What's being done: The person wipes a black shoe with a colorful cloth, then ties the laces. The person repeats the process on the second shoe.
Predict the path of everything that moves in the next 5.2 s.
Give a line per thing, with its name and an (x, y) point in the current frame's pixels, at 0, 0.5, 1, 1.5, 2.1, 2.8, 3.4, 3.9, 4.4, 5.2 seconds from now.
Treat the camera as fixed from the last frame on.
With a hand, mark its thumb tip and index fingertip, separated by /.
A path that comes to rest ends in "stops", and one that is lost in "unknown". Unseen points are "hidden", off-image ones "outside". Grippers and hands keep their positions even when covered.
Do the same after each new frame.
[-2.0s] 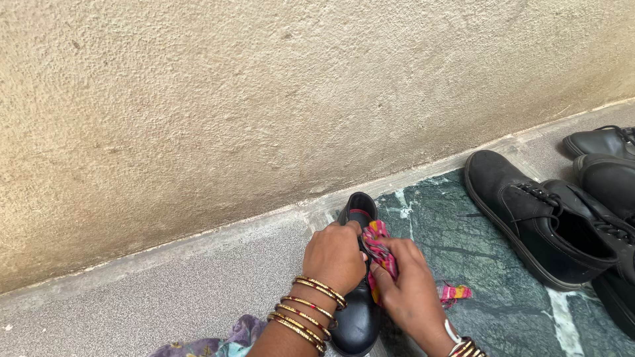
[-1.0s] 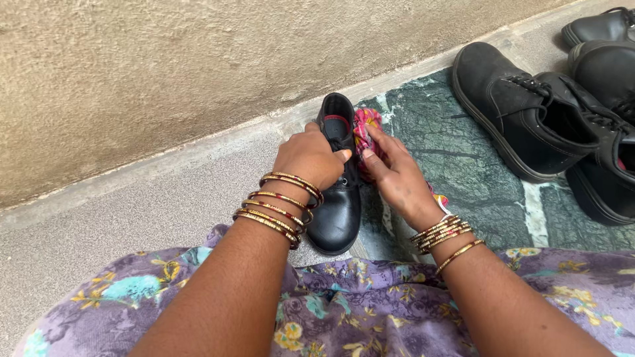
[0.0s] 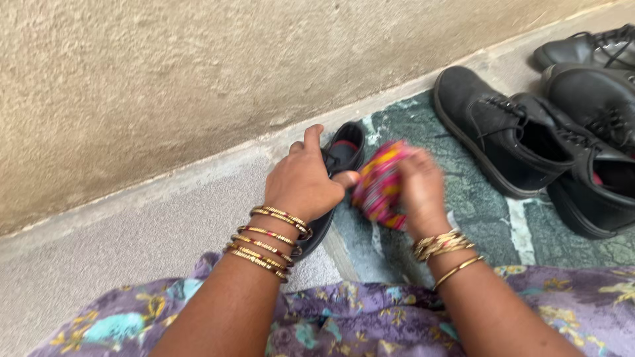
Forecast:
black lace-up shoe: (325, 188) (327, 182) (339, 196) (331, 193) (329, 188) (323, 186) (315, 175) (316, 173) (318, 178) (323, 170)
pink and yellow striped cloth: (382, 183) (370, 153) (420, 177) (363, 159) (437, 171) (383, 161) (412, 169) (335, 190) (350, 162) (332, 200)
left hand: (353, 179)/(314, 127) (341, 219)/(308, 138) (325, 204)/(342, 156) (314, 194)/(332, 151) (311, 196)/(330, 151) (302, 195)/(318, 148) (316, 194)/(305, 148) (312, 188)/(303, 149) (328, 164)/(294, 141) (323, 170)/(295, 148)
right hand: (398, 162)/(393, 150) (367, 167)/(378, 134) (435, 147)/(435, 126) (371, 159)/(362, 146) (477, 139)/(462, 139) (358, 186)/(383, 136) (444, 137)/(419, 130) (322, 211)/(339, 164) (341, 180)/(350, 149) (322, 207)/(330, 188)

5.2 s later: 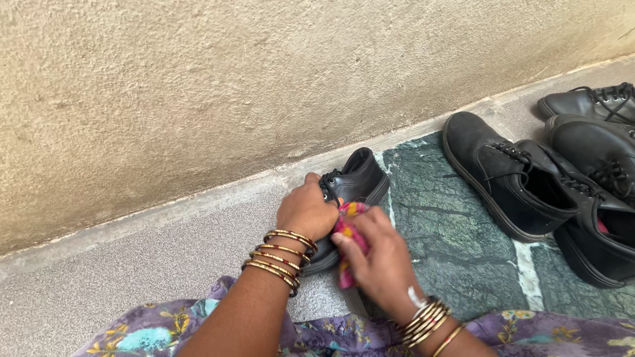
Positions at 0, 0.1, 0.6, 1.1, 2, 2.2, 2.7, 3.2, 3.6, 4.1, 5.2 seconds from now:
black lace-up shoe: (339, 203) (339, 203) (338, 225) (327, 229) (343, 226) (341, 225) (342, 223) (340, 222) (339, 209) (342, 208) (361, 206)
pink and yellow striped cloth: (349, 233) (348, 235) (422, 223) (387, 226) (367, 241) (363, 277) (380, 240) (376, 241) (392, 212) (378, 227) (416, 183)
left hand: (339, 204)/(313, 181) (337, 204)/(315, 180) (337, 223)/(346, 198) (315, 225)/(288, 198) (321, 237)/(315, 233) (318, 236)/(315, 231) (318, 231)/(316, 226) (313, 221)/(321, 211) (312, 204)/(314, 190) (345, 219)/(316, 187) (347, 225)/(348, 211)
right hand: (340, 239)/(347, 222) (338, 240)/(347, 225) (439, 187)/(444, 182) (375, 220)/(386, 220) (358, 240)/(370, 223) (352, 258)/(367, 243) (386, 214)/(402, 202) (377, 229)/(389, 218) (398, 203)/(410, 180) (377, 227)/(388, 212) (440, 166)/(439, 163)

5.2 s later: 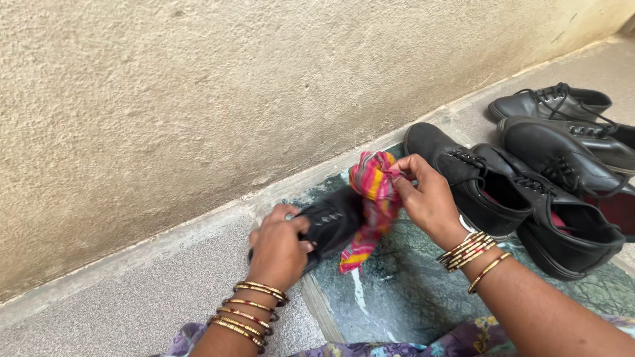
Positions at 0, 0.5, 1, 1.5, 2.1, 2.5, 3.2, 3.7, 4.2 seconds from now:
black lace-up shoe: (322, 228) (322, 239) (304, 236) (305, 239) (305, 237) (240, 234) (231, 232) (271, 244) (287, 251)
pink and yellow striped cloth: (373, 198) (371, 255) (351, 248) (380, 221) (360, 228) (411, 191) (465, 161) (442, 165) (410, 180)
left hand: (310, 249)/(310, 234) (292, 237)/(298, 219) (315, 231)/(291, 213) (313, 234)/(287, 221) (306, 245)/(283, 221) (256, 225)/(227, 227) (241, 242)/(214, 238) (281, 234)/(266, 250) (275, 234)/(237, 227)
right hand: (393, 180)/(392, 177) (366, 224)/(362, 209) (353, 246)/(341, 206) (396, 206)/(390, 183) (364, 244)/(363, 219) (406, 202)/(411, 186) (465, 144)/(462, 145) (442, 150)/(441, 154) (416, 160)/(412, 182)

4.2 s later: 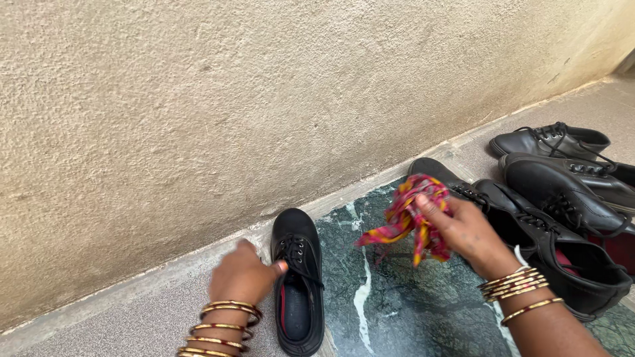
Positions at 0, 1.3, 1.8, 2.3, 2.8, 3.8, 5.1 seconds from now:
black lace-up shoe: (297, 282) (303, 279) (304, 271) (320, 282) (323, 286) (293, 275) (303, 254)
pink and yellow striped cloth: (415, 216) (399, 234) (327, 294) (421, 222) (389, 226) (359, 276) (420, 217)
left hand: (285, 265)/(249, 257) (276, 260)/(289, 224) (288, 274)/(308, 237) (298, 282)/(330, 240) (297, 282)/(329, 244) (266, 259)/(265, 226) (328, 271)/(333, 247)
right hand: (420, 198)/(417, 217) (427, 193)/(407, 211) (319, 332)/(344, 298) (435, 202)/(434, 207) (384, 224)/(396, 221) (359, 253)/(359, 253) (464, 197)/(456, 199)

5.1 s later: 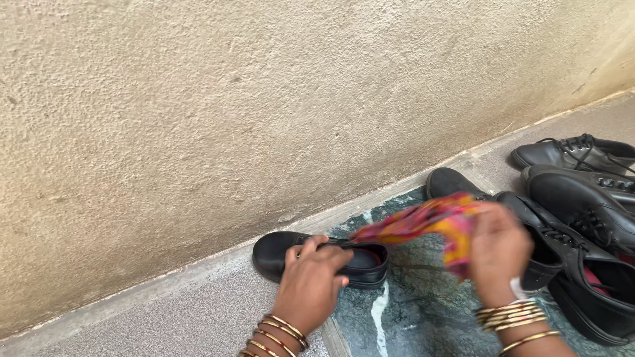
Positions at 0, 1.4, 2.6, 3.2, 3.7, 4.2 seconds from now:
black lace-up shoe: (320, 260) (305, 283) (317, 297) (328, 286) stops
pink and yellow striped cloth: (439, 226) (380, 258) (352, 293) (366, 272) (360, 288) (355, 333)
left hand: (346, 278)/(351, 254) (326, 285)/(320, 272) (328, 277)/(325, 269) (341, 278)/(328, 252) (335, 287)/(309, 286) (332, 283)/(306, 283)
right hand: (485, 207)/(476, 209) (370, 285)/(377, 241) (342, 314)/(339, 294) (350, 296)/(361, 250) (360, 311)/(355, 282) (353, 356)/(341, 346)

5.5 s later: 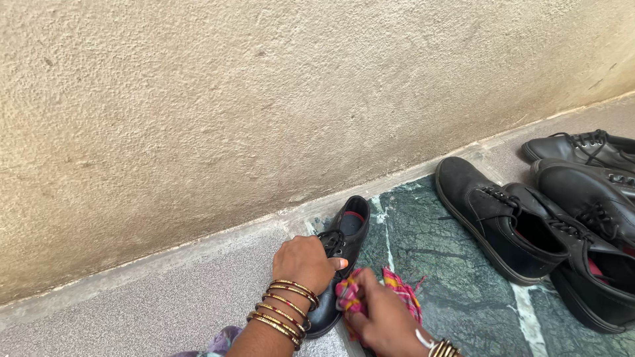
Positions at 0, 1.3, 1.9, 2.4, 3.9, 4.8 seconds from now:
black lace-up shoe: (335, 266) (333, 268) (333, 269) (321, 275) (333, 266) (335, 263)
pink and yellow striped cloth: (367, 293) (425, 270) (436, 264) (447, 260) (379, 264) (372, 263)
left hand: (345, 263)/(314, 259) (326, 278)/(347, 240) (330, 287)/(342, 237) (337, 290)/(309, 241) (336, 268)/(322, 230) (336, 261)/(311, 256)
right hand: (353, 311)/(353, 289) (461, 231)/(449, 225) (477, 228)/(471, 223) (492, 225)/(490, 219) (373, 258)/(376, 230) (369, 272)/(372, 254)

